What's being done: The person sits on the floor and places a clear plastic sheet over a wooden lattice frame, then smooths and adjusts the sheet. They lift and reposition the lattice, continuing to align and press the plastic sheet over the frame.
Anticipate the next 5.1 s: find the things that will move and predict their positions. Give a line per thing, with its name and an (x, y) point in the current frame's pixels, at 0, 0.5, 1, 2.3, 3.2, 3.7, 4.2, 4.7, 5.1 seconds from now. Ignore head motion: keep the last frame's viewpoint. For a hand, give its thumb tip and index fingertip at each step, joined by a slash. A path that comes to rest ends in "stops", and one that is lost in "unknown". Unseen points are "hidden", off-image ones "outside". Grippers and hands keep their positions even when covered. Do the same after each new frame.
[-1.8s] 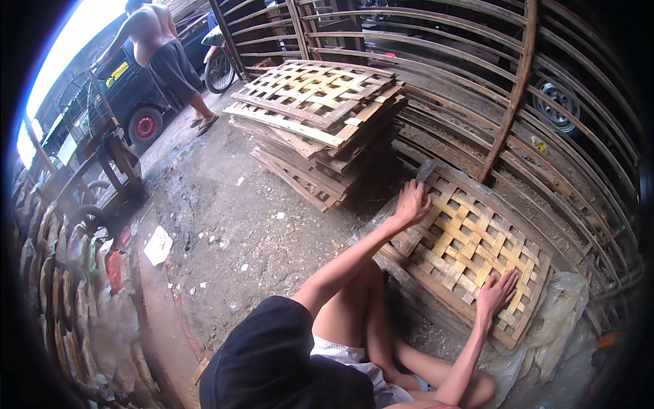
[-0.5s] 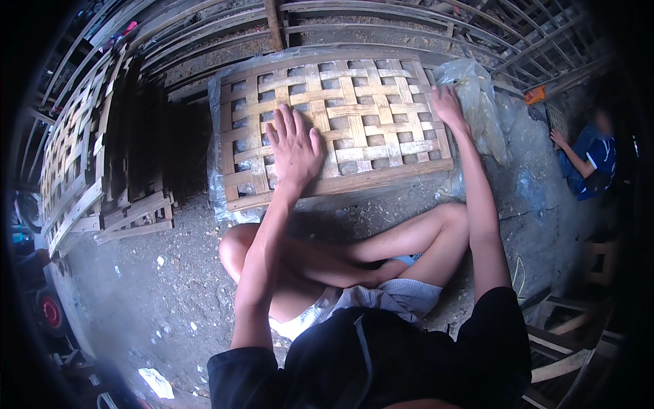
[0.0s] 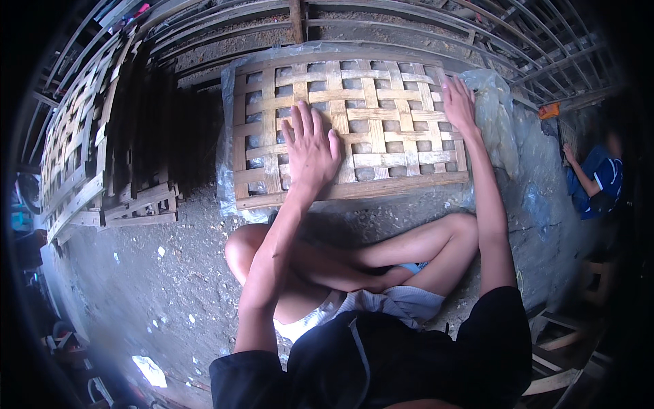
clear yellowish plastic sheet: (495, 121) (495, 121) (495, 121) (488, 123) (570, 210) (534, 280) (516, 230) (508, 204) (507, 201)
right hand: (444, 85)/(450, 76) (418, 91)/(425, 72) (435, 126)/(446, 106) (482, 135)/(493, 136) (585, 225)/(582, 225) (562, 265)/(560, 262) (545, 218)/(544, 214) (540, 200)/(541, 192) (535, 195)/(536, 185)

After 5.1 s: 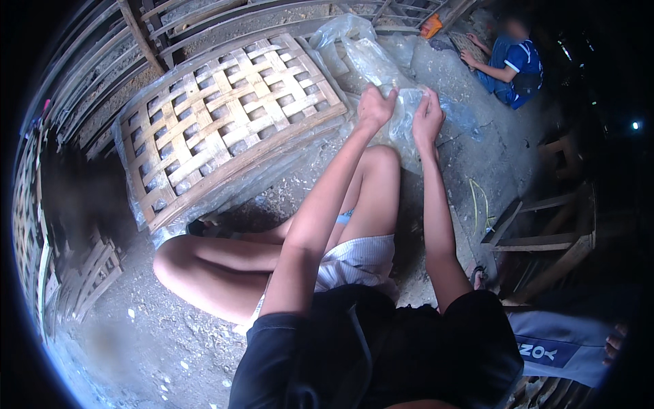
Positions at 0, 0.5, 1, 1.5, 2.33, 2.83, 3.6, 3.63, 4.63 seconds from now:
clear yellowish plastic sheet: (407, 118) (414, 133) (439, 148) (441, 156) (462, 174) (460, 164) (463, 180) (464, 182) (476, 190)
left hand: (394, 90)/(375, 90) (371, 106)/(373, 109) (427, 147)/(408, 132) (418, 160)/(414, 158) (422, 168)/(414, 161) (431, 177)/(428, 161) (417, 145)/(417, 152) (418, 146)/(417, 152) (423, 172)/(420, 172)
right hand: (426, 95)/(425, 87) (464, 117)/(460, 114) (467, 128)/(462, 126) (475, 135)/(470, 132) (513, 154)/(510, 150) (500, 146)/(496, 141) (516, 169)/(511, 163) (516, 171)/(511, 165) (523, 173)/(517, 169)

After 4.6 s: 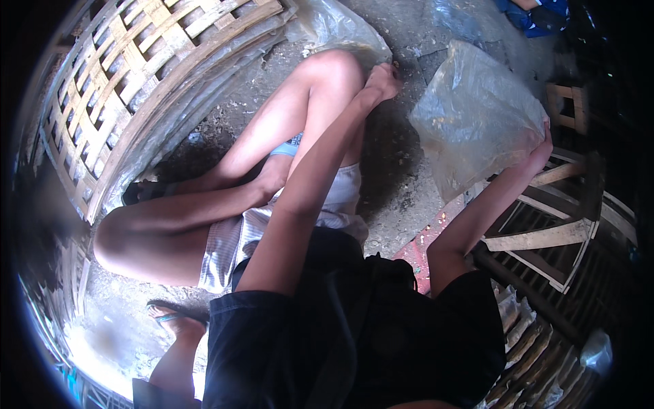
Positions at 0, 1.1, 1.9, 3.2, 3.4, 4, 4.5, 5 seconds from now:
clear yellowish plastic sheet: (476, 118) (469, 127) (472, 126) (471, 138) (450, 121) (455, 186) (460, 155) (459, 145)
left hand: (408, 82)/(404, 80) (426, 132)/(437, 114) (448, 121)/(422, 81) (453, 174)/(452, 131) (454, 181)/(452, 148) (439, 140)/(449, 127) (401, 111)/(402, 105) (415, 106)/(410, 100)
right hand: (542, 120)/(534, 110) (537, 108)/(521, 100) (529, 111)/(518, 103) (504, 142)/(502, 138) (490, 148)/(485, 146) (500, 171)/(498, 177) (522, 147)/(522, 162) (519, 152)/(522, 167)

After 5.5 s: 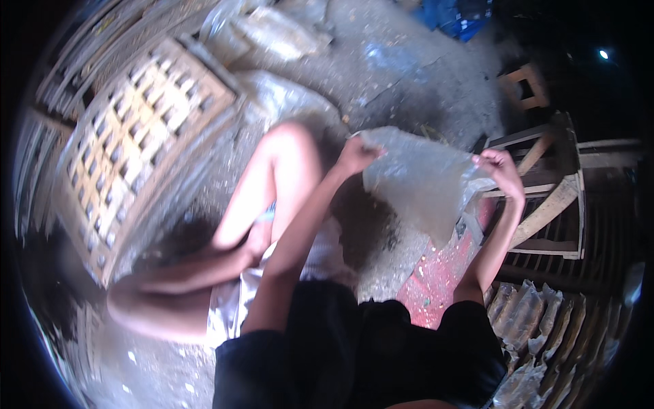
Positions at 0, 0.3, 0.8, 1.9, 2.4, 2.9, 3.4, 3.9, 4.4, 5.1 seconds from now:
clear yellowish plastic sheet: (421, 179) (440, 180) (414, 193) (402, 197) (417, 191) (411, 199) (412, 194) (415, 185) (409, 181) (374, 143)
left hand: (379, 146)/(377, 144) (372, 154)/(367, 135) (380, 164)/(371, 128) (376, 172)/(372, 163) (365, 173)/(357, 142) (371, 176)/(373, 172) (382, 168)/(372, 109) (348, 158)/(343, 146) (390, 138)/(398, 134) (367, 108)/(378, 105)
right hand: (472, 151)/(475, 159) (475, 152)/(480, 161) (421, 184)/(432, 183) (435, 171)/(445, 170) (452, 172)/(459, 172) (447, 170)/(456, 169) (438, 169)/(448, 169) (465, 159)/(473, 162) (441, 173)/(447, 170) (403, 147)/(430, 115)

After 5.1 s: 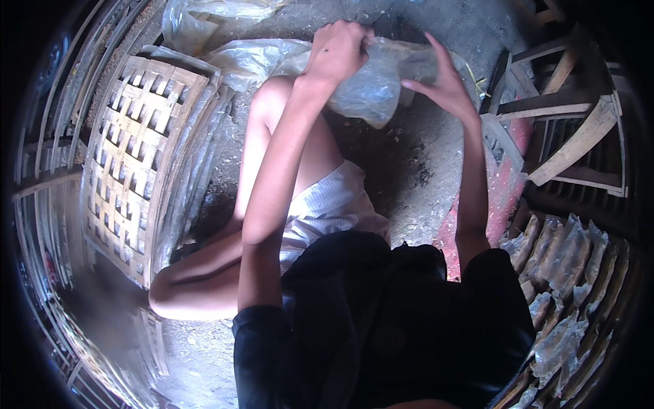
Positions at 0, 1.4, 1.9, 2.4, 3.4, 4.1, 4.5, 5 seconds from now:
clear yellowish plastic sheet: (376, 80) (261, 73) (286, 52) (266, 66) (231, 75) (249, 81) (265, 84) (274, 84)
left hand: (357, 45)/(370, 40) (171, 60)/(178, 60) (212, 31)/(214, 32) (221, 20)/(225, 19) (123, 78)/(130, 77) (180, 68)/(186, 67) (190, 87)/(197, 88) (200, 100)/(205, 99)
right hand: (413, 79)/(437, 40) (354, 57)/(363, 57) (332, 69)/(333, 71) (322, 52)/(333, 56) (340, 41)/(337, 42) (340, 59)/(333, 57) (322, 68)/(314, 69) (332, 61)/(321, 66)

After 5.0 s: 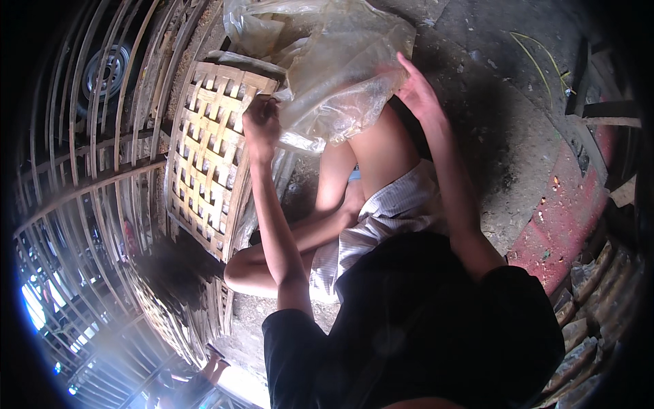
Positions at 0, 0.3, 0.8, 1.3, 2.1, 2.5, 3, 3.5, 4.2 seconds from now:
clear yellowish plastic sheet: (345, 82) (341, 74) (345, 73) (350, 71) (347, 78) (357, 63) (366, 72) (359, 72) (365, 73)
left hand: (271, 102)/(276, 101) (266, 100)/(271, 99) (273, 107)/(278, 106) (282, 104)/(286, 102) (281, 72)/(286, 71) (290, 52)/(295, 52) (298, 47)/(303, 48) (296, 62)/(301, 63) (300, 62)/(305, 63)
right hand: (403, 54)/(394, 59) (441, 46)/(431, 49) (435, 36)/(426, 40) (449, 38)/(441, 44) (418, 57)/(413, 57) (388, 87)/(385, 76) (414, 82)/(403, 82) (402, 83)/(397, 83) (402, 75)/(399, 78)

